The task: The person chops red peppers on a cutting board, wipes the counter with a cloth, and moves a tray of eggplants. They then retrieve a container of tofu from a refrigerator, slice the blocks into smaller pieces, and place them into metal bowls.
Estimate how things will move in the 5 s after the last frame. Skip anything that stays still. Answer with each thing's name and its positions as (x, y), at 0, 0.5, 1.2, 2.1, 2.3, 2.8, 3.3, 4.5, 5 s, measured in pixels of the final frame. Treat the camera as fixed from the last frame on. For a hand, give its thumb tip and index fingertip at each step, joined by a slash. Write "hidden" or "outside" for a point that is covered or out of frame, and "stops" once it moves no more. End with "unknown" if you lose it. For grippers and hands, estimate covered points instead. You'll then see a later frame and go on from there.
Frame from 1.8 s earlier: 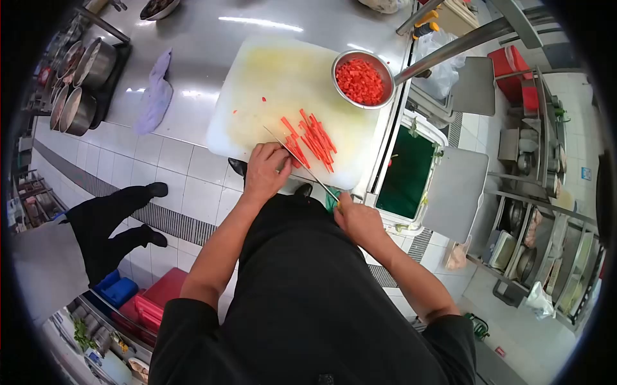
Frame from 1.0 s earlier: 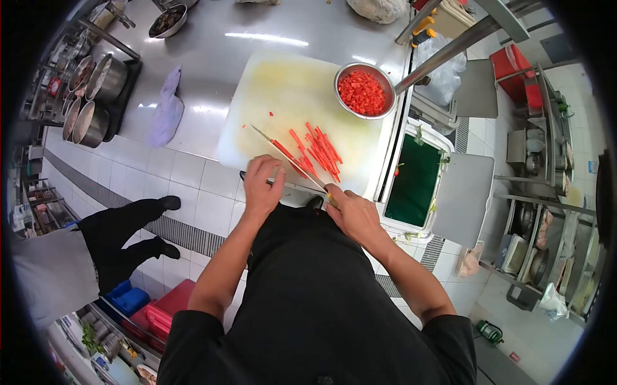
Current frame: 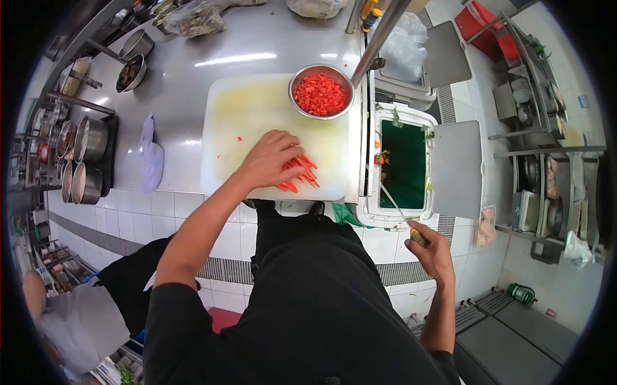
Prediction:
chef's knife with yellow handle: (398, 210) (351, 187) (324, 175) (330, 179) (317, 176) (312, 176) (314, 172) (313, 173) (310, 182)
bunch of cut red pepper: (298, 171) (287, 159) (281, 162) (287, 164) (286, 164) (286, 164) (281, 168) (282, 166) (285, 164)
left hand: (302, 170)/(299, 153) (290, 174)/(279, 156) (270, 160)/(253, 142) (290, 176)/(283, 151) (290, 178)/(280, 152) (290, 175)/(279, 146) (284, 181)/(275, 152) (289, 169)/(284, 157) (287, 169)/(284, 162)
right hand: (408, 243)/(411, 224) (369, 234)/(373, 217) (343, 209)/(346, 193) (344, 209)/(348, 192) (334, 211)/(338, 193) (329, 209)/(333, 193) (330, 206)/(335, 191) (331, 204)/(340, 199) (330, 211)/(339, 204)

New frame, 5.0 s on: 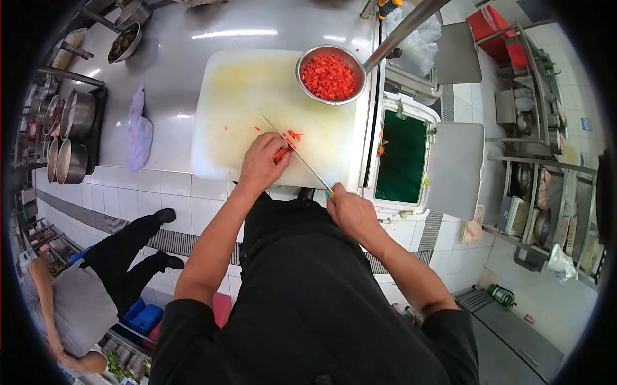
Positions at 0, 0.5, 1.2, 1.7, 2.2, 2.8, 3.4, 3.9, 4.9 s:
chef's knife with yellow handle: (310, 169) (322, 183) (318, 183) (308, 173) (294, 156) (288, 158) (282, 160) (287, 168) (301, 186)
bunch of cut red pepper: (285, 147) (285, 146) (285, 146) (283, 144) (281, 145) (281, 142) (279, 142) (277, 142) (273, 144)
left hand: (287, 153)/(284, 145) (285, 156)/(282, 147) (283, 158)/(281, 150) (281, 160)/(277, 150) (280, 162)/(278, 153) (278, 163)/(275, 154) (275, 165)/(272, 156) (271, 165)/(268, 159) (267, 172)/(263, 165)
right hand: (330, 202)/(339, 195) (346, 219)/(357, 213) (343, 216)/(352, 209) (335, 207)/(345, 200) (317, 188)/(327, 182) (310, 187)/(319, 180) (306, 188)/(315, 182) (311, 197)/(319, 189) (332, 219)/(340, 210)

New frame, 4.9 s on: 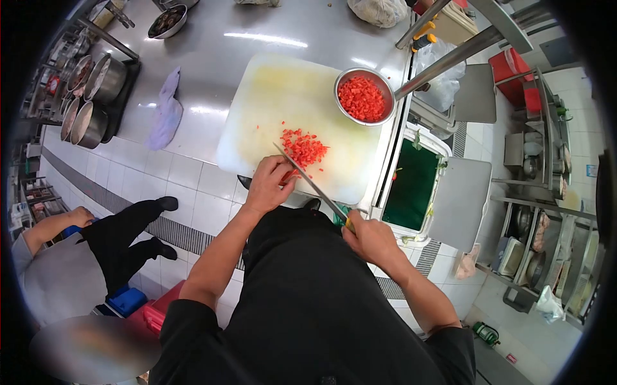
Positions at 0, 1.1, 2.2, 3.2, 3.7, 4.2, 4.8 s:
chef's knife with yellow handle: (323, 194) (306, 181) (295, 177) (292, 182) (285, 178) (282, 179) (360, 180)
left hand: (292, 176)/(290, 168) (286, 173)/(286, 166) (280, 173)/(280, 168) (276, 175)/(275, 171) (273, 178)/(272, 173) (272, 179)/(272, 174) (305, 155)/(308, 138)
right hand: (347, 229)/(355, 222) (327, 213)/(336, 205) (317, 206)/(325, 200) (315, 212)/(324, 205) (306, 205)/(314, 197) (302, 207)/(311, 200) (365, 200)/(373, 192)

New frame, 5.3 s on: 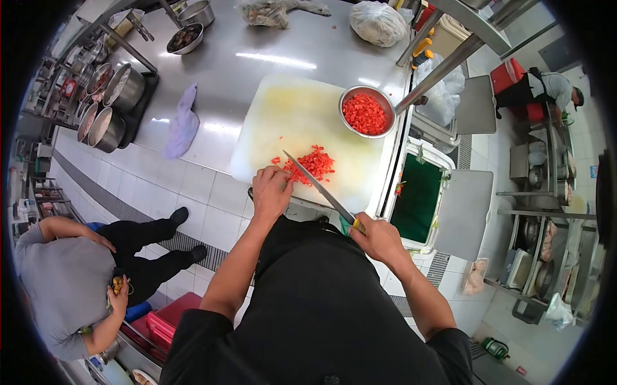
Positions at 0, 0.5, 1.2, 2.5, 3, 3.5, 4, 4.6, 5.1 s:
chef's knife with yellow handle: (332, 199) (316, 196) (355, 178) (353, 181) (348, 189) (345, 188) (345, 195) (348, 188) (351, 197)
light purple cloth: (183, 127) (183, 127) (183, 127) (183, 127) (183, 127) (188, 114) (220, 123) (195, 127) (191, 128)
left hand: (290, 183)/(288, 175) (289, 184)/(287, 179) (309, 164)/(315, 148) (296, 171)/(281, 145) (290, 162)/(289, 140) (203, 103)/(200, 92) (230, 135)/(237, 129) (190, 130)/(192, 126) (297, 183)/(292, 148)
right hand: (353, 230)/(361, 223) (336, 224)/(345, 218) (369, 211)/(376, 197) (361, 224)/(368, 206) (350, 233)/(361, 219) (348, 233)/(358, 218) (349, 235)/(359, 221) (357, 229)/(364, 216) (359, 235)/(363, 223)

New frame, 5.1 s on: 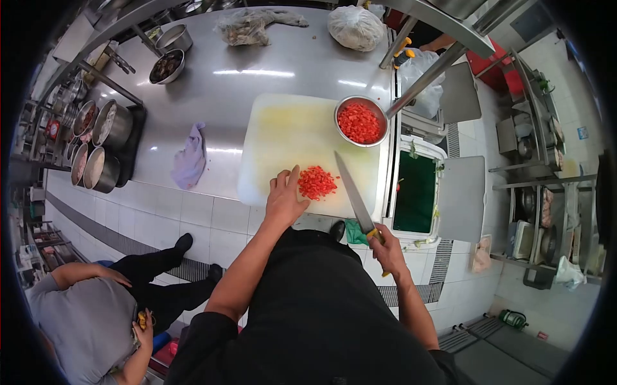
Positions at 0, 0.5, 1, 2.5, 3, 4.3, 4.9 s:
chef's knife with yellow handle: (358, 204) (336, 202) (382, 158) (350, 210) (336, 214) (405, 177) (400, 224)
bunch of cut red pepper: (316, 183) (322, 176) (373, 121) (316, 185) (313, 190) hidden hidden
left hand: (306, 200)/(296, 167) (320, 186)/(318, 160) (364, 129)/(365, 104) (304, 191)/(312, 173) (311, 195)/(309, 180) (395, 156)/(400, 132) (248, 118)/(243, 112)
right hand: (370, 238)/(372, 227) (344, 226)/(341, 224) (384, 182)/(382, 183) (366, 230)/(367, 233) (350, 235)/(349, 238) (409, 193)/(406, 197) (414, 252)/(411, 252)

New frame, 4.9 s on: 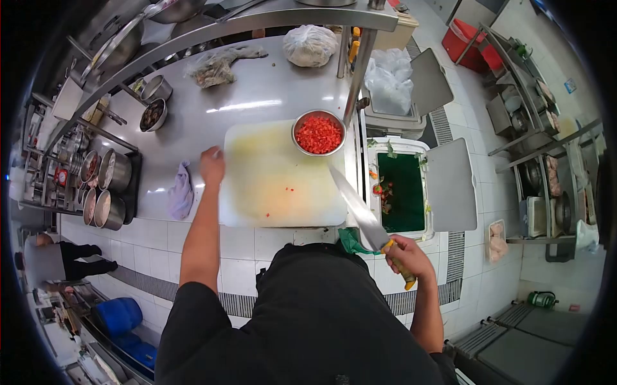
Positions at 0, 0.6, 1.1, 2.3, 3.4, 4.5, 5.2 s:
chef's knife with yellow handle: (368, 223) (319, 220) (331, 191) (378, 196) (336, 177) stops
steel bowl of diced red pepper: (318, 134) (318, 134) (318, 134) (318, 134) (236, 154) (162, 5) (88, 40)
steel bowl of green eggplant chunks: (176, 8) (176, 8) (176, 8) (176, 8) (176, 8) (138, 133) (154, 52)
left hand: (221, 151)/(217, 146) (273, 206)/(271, 201) (295, 155)/(294, 141) (291, 191)/(289, 187) (153, 170)/(152, 162) (95, 180)/(85, 177) (92, 108)/(83, 104)
right hand: (385, 248)/(384, 249) (339, 240)/(339, 241) (345, 217)/(344, 218) (373, 203)/(370, 193) (265, 152)/(261, 153) outside (87, 21)/(100, 6)

